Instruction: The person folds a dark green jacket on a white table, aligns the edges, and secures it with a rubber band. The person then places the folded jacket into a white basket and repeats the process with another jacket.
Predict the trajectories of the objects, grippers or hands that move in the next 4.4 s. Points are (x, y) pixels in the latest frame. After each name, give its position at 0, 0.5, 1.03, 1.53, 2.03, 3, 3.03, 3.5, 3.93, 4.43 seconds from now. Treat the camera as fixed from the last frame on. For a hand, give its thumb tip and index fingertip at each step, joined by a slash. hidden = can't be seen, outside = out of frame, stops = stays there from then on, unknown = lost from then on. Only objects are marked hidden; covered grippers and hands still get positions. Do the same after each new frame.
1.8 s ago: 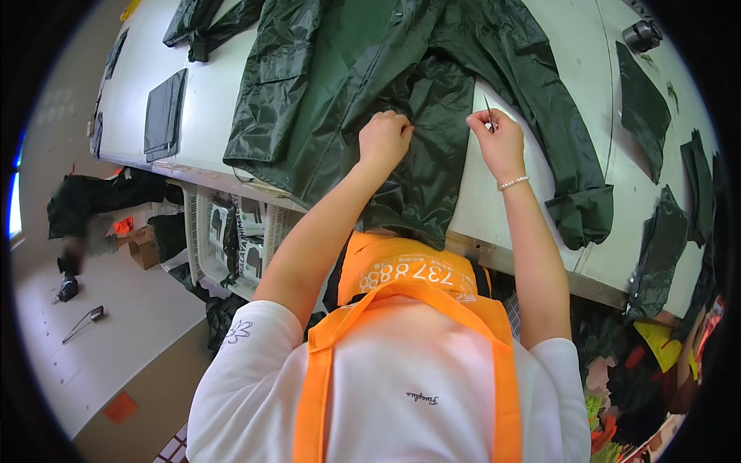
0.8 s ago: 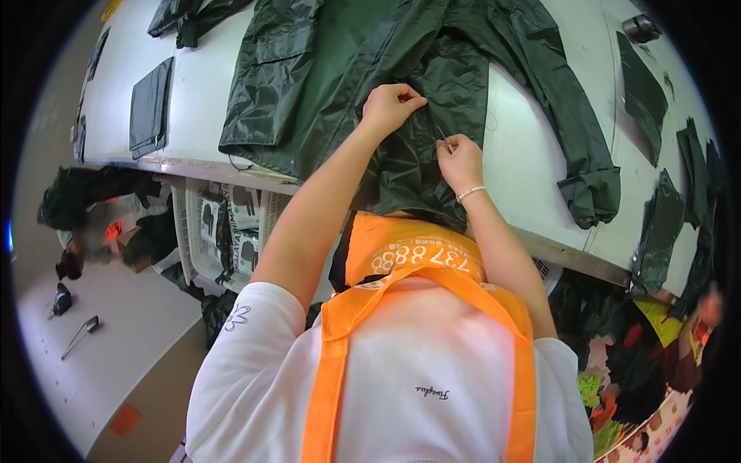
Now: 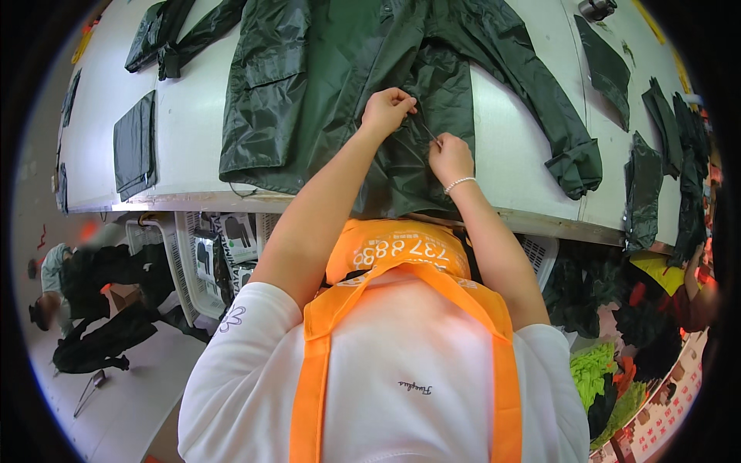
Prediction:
small thread snips: (434, 139) (449, 86) (427, 118) (423, 116) (428, 119) (488, 133) (486, 136) (439, 142) (450, 144) (453, 146)
left hand: (412, 101)/(410, 104) (421, 114)/(417, 111) (415, 102)/(414, 104) (417, 101)/(416, 104) (416, 101)/(413, 106) (292, 250)/(288, 255) (288, 266)/(280, 271) (387, 163)/(386, 157) (423, 168)/(422, 157) (427, 149)/(427, 141)
right hand: (433, 143)/(438, 146) (432, 93)/(435, 100) (426, 125)/(437, 121) (425, 124)/(433, 118) (430, 126)/(438, 121) (474, 132)/(480, 131) (467, 135)/(473, 135) (432, 142)/(437, 145) (446, 141)/(449, 144) (443, 147)/(448, 148)

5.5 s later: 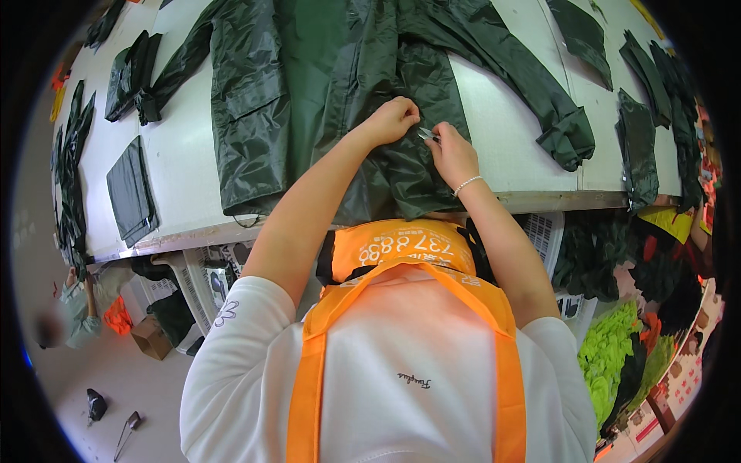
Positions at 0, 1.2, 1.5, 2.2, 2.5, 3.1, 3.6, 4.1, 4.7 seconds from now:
dark green jacket: (338, 88) (386, 83) (387, 85) (384, 76) (418, 88) (438, 87) (423, 86) (419, 81) (406, 83)
small thread snips: (430, 134) (556, 180) (548, 166) (536, 175) (594, 142) (613, 151) (593, 157) (580, 171) (570, 153)
left hand: (416, 119)/(413, 116) (500, 160)/(486, 126) (475, 172)/(468, 165) (464, 98)/(460, 94) (548, 209)/(545, 201) (572, 159)/(582, 124) (533, 164)/(547, 135) (546, 163)/(543, 148) (544, 166)/(532, 154)
right hand: (429, 140)/(438, 134) (539, 178)/(538, 172) (533, 174)/(525, 156) (516, 164)/(533, 170) (575, 130)/(581, 144) (591, 170)/(586, 146) (571, 163)/(567, 153) (561, 168)/(569, 154) (569, 161)/(565, 154)

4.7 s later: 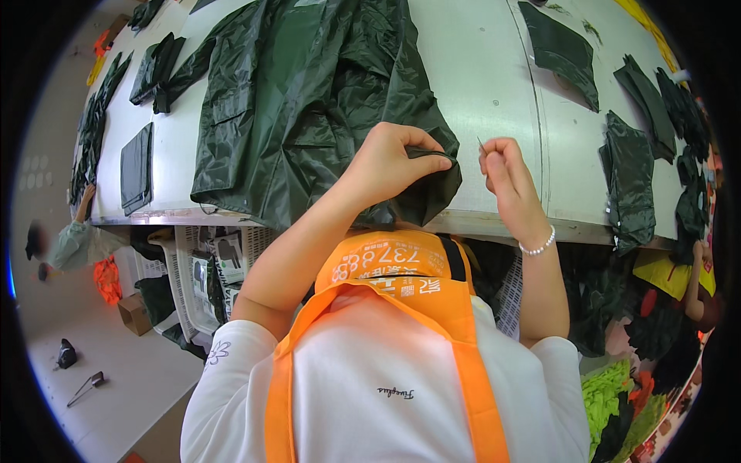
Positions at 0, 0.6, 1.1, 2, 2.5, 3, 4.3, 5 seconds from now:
dark green jacket: (306, 93) (314, 94) (313, 98) (317, 97) (318, 97) stops
small thread snips: (483, 150) (481, 175) (483, 158) (492, 168) (489, 164) (473, 167) (518, 170) (487, 191)
left hand: (445, 165)/(434, 154) (449, 169)/(442, 160) (450, 167)/(441, 157) (445, 176)/(441, 161) (439, 164)/(431, 159) (443, 168)/(436, 164) (434, 186)/(436, 175) (422, 184)/(421, 184)
right hand: (479, 158)/(480, 154) (470, 178)/(477, 173) (475, 166)/(480, 164) (468, 162)/(470, 168) (486, 169)/(489, 166) (464, 169)/(474, 164) (503, 156)/(499, 157) (473, 194)/(478, 184)

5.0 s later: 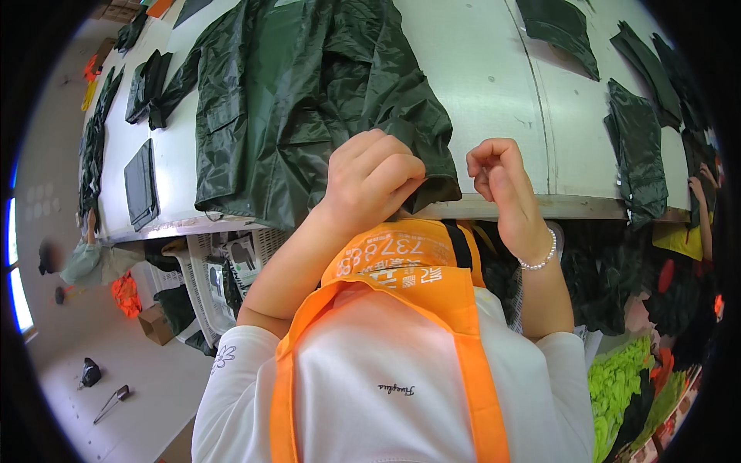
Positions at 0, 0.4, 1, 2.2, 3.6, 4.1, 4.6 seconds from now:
dark green jacket: (301, 97) (302, 98) (302, 97) (305, 98) (285, 113) (276, 88) (202, 103)
small thread snips: (484, 174) (470, 179) (485, 178) (472, 182) hidden hidden (209, 137)
left hand: (415, 173)/(411, 173) (419, 174)/(412, 176) (423, 177)/(416, 178) (426, 181)/(428, 174) (247, 195)/(227, 156) (209, 152)/(197, 145) (190, 159)/(177, 154)
right hand: (469, 178)/(474, 166) (462, 182)/(468, 174) (452, 182)/(458, 169) (463, 186)/(467, 177) (413, 143)/(416, 135) (263, 149)/(259, 136) (208, 139)/(214, 134)

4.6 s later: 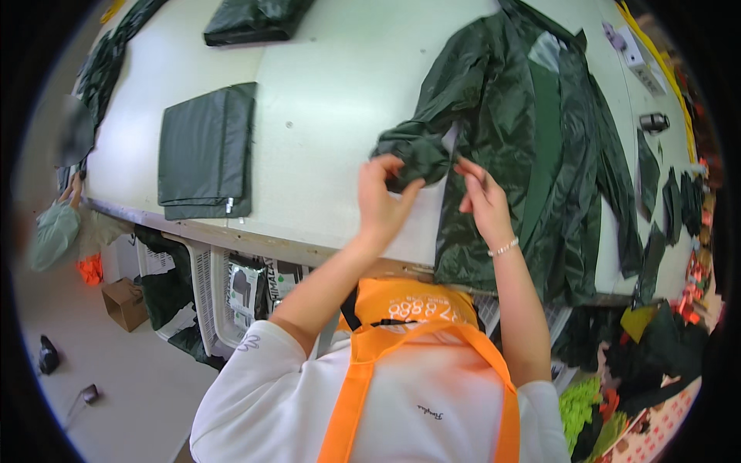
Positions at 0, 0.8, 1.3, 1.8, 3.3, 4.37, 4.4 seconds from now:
dark green jacket: (533, 156) (529, 183) (527, 189) (525, 185) (521, 185) stops
small thread snips: (461, 169) (514, 238) (488, 236) (516, 203) (463, 208) stops
left hand: (415, 179)/(395, 160) (439, 228)/(433, 238) (440, 220)/(442, 229) (431, 219)/(438, 198) (441, 194)/(443, 188) stops
right hand: (471, 178)/(463, 167) (489, 237)/(490, 243) (466, 231)/(469, 230) (490, 196)/(487, 196) (461, 213)/(471, 208) (449, 211)/(458, 207) (449, 211)/(458, 207)

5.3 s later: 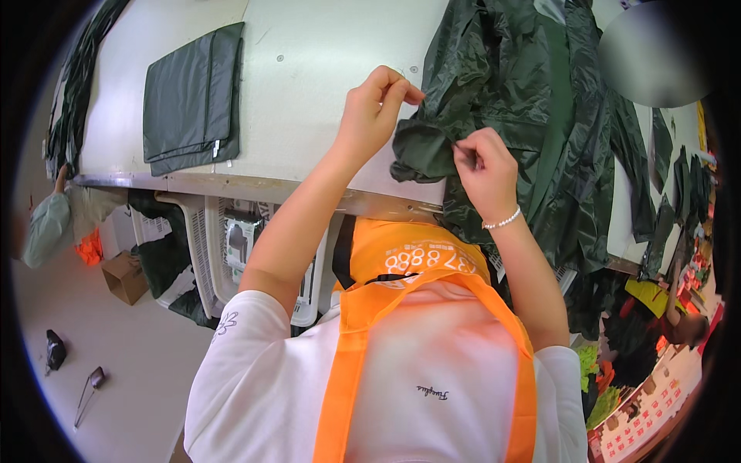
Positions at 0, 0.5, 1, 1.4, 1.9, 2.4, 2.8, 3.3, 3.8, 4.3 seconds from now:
small thread snips: (472, 156) (478, 202) (484, 168) (484, 157) (484, 114) (477, 149) (472, 154) (467, 151) (460, 160) (492, 149)
left hand: (403, 84)/(406, 94) (439, 122)/(438, 129) (439, 116)/(440, 121) (442, 121)/(443, 126) (451, 151)/(451, 148) (444, 123)/(445, 119) (439, 120)/(441, 117) (440, 121)/(441, 117) (328, 220)/(326, 222) (372, 193)/(367, 172)
right hand: (457, 153)/(464, 148) (468, 198)/(471, 186) (458, 168)/(464, 155) (460, 154)/(470, 155) (462, 112)/(466, 118) (471, 150)/(475, 146) (456, 155)/(460, 153) (450, 153)/(453, 149) (442, 173)/(447, 154) (478, 140)/(489, 140)

